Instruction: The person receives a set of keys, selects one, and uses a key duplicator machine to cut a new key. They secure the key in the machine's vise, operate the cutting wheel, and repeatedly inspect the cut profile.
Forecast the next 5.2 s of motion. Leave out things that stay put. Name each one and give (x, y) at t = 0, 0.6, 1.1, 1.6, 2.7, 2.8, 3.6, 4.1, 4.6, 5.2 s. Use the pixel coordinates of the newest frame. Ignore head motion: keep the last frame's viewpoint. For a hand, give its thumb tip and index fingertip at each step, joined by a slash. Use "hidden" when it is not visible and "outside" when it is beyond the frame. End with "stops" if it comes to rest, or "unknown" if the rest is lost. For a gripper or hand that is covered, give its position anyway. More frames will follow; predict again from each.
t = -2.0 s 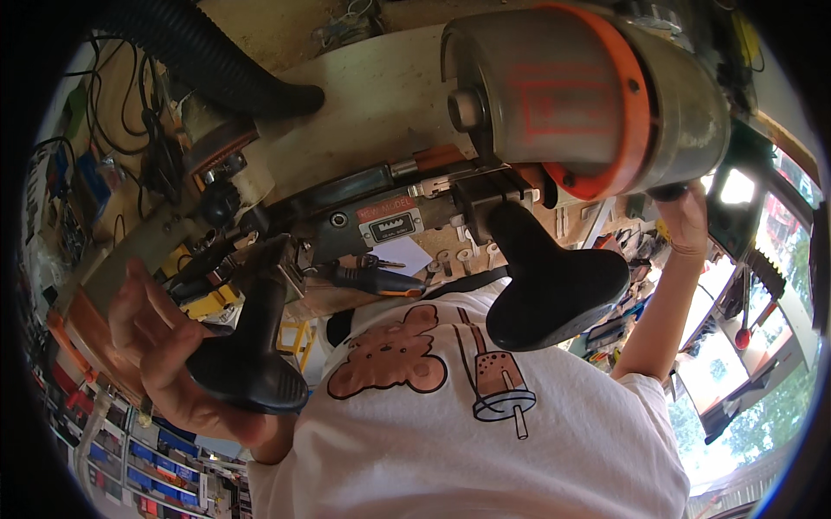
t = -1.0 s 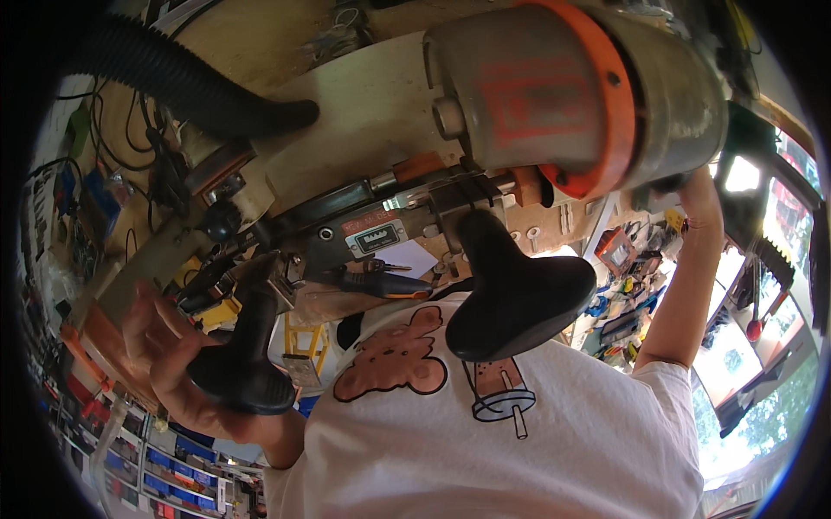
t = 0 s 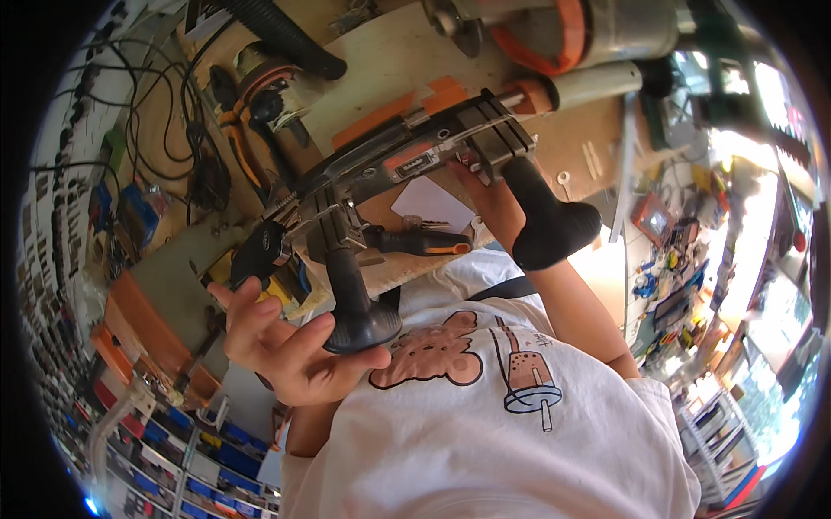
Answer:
dark metal sliding vise carriage: (405, 158) (435, 139) stops
black T-shaped clamp knob: (552, 223) (544, 244) (531, 246) (550, 263) (550, 263) (550, 263) (550, 263) (550, 248) (539, 254) (537, 256)
thin metal key blade blank: (478, 128) (478, 128) (443, 165) (486, 235) (456, 138) (457, 139) (468, 149) (466, 138) stops
left hand: (388, 356)/(321, 319) (446, 198)/(432, 190) (414, 201)/(410, 197) (489, 249)/(494, 225) (451, 165)/(482, 141) (452, 164)/(483, 141) (447, 178)/(496, 146) (451, 172)/(496, 144) (458, 166)/(487, 142) (457, 167)/(488, 142)
right hand: (470, 180)/(474, 152) (568, 253)/(535, 221) (517, 271)/(535, 222) (539, 234)/(540, 229) (561, 221)/(554, 183) (556, 208)/(548, 174) (549, 169)/(539, 144) (559, 233)/(527, 210) (508, 255)/(544, 222) (510, 256)/(544, 220)

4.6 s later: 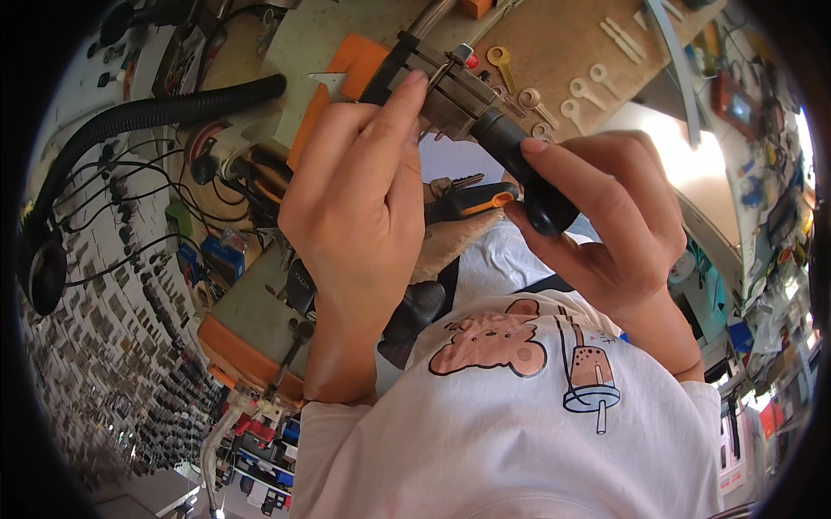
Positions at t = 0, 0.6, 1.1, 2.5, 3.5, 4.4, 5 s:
dark metal sliding vise carriage: (379, 97) (379, 97) (379, 97) (360, 142) (321, 144) (332, 127) (348, 123)
black T-shaped clamp knob: (543, 199) (542, 201) (546, 183) (528, 171) (534, 77) (534, 77) (568, 182)
thin metal key blade blank: (439, 78) (440, 77) hidden (417, 56) stops
right hand: (532, 202)/(545, 146) (534, 203)/(542, 144) (529, 223)/(516, 164) (534, 155)/(502, 97) unknown

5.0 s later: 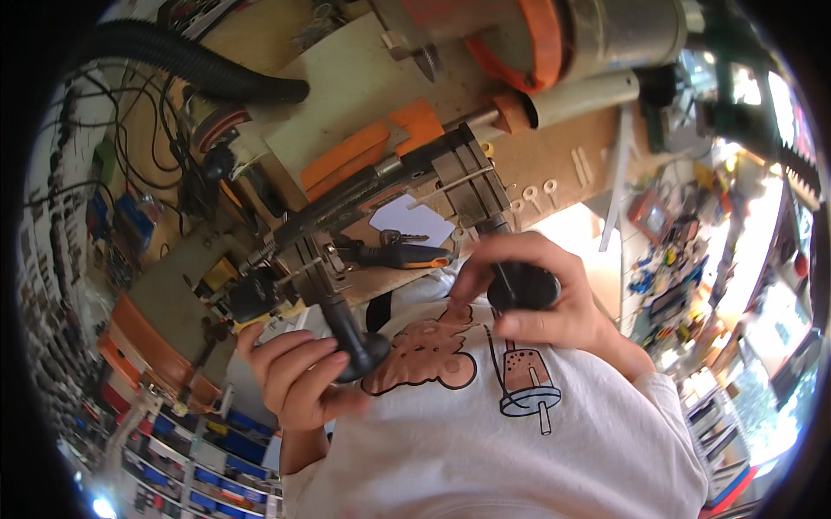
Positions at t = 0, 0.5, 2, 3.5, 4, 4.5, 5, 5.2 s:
dark metal sliding vise carriage: (383, 189) (421, 174) stops
thin metal key blade blank: (454, 184) (474, 184) (470, 186) (467, 183) (463, 182) (467, 182) (452, 185) (449, 186)
left hand: (375, 393)/(334, 353) (413, 212)/(458, 169) (417, 206)/(452, 174) (412, 204)/(451, 175) (405, 211)/(447, 177) (416, 202)/(446, 175) (415, 205)/(418, 181) (416, 208)/(416, 195)
right hand: (500, 331)/(478, 246) (470, 291)/(471, 275) (532, 278)/(519, 230) (485, 283)/(484, 250) (481, 282)/(486, 251) (476, 292)/(497, 240) (489, 293)/(515, 239) (500, 298)/(519, 250)

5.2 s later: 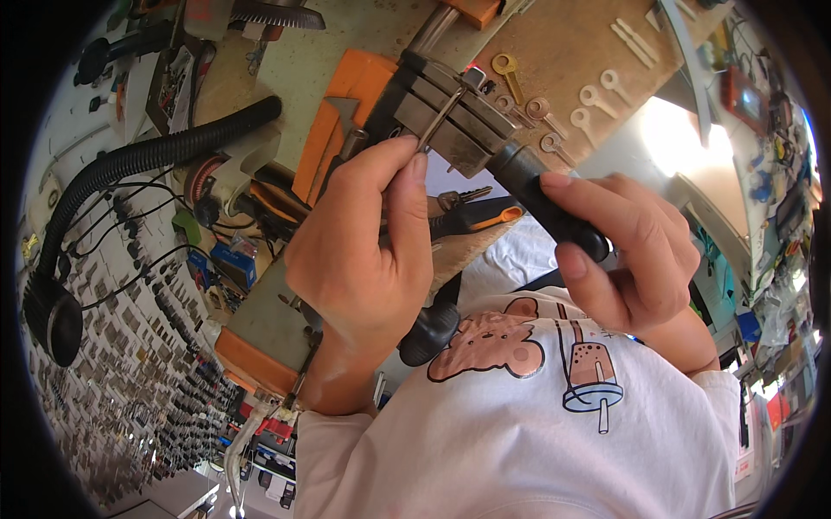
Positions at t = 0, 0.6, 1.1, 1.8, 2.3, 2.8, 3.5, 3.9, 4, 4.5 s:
dark metal sliding vise carriage: (380, 130) (380, 130) (356, 167) (309, 177) (422, 117) (422, 105) (254, 169) (282, 150) (291, 143) (419, 105)
black T-shaped clamp knob: (569, 227) (561, 216) (558, 199) outside stops
thin metal key blade blank: (440, 118) (443, 121) (384, 76) stops
left hand: (414, 161)/(404, 146) (420, 172)/(401, 158) (287, 298)/(279, 252) (289, 400)/(266, 333) (280, 386)/(245, 323) (246, 365)/(227, 290) (266, 372)/(212, 286) (312, 354)/(215, 288) (315, 348)/(215, 285) (359, 342)/(201, 287)
right hand: (560, 248)/(567, 171) (581, 195)/(559, 78) (516, 172)/(465, 56) unknown

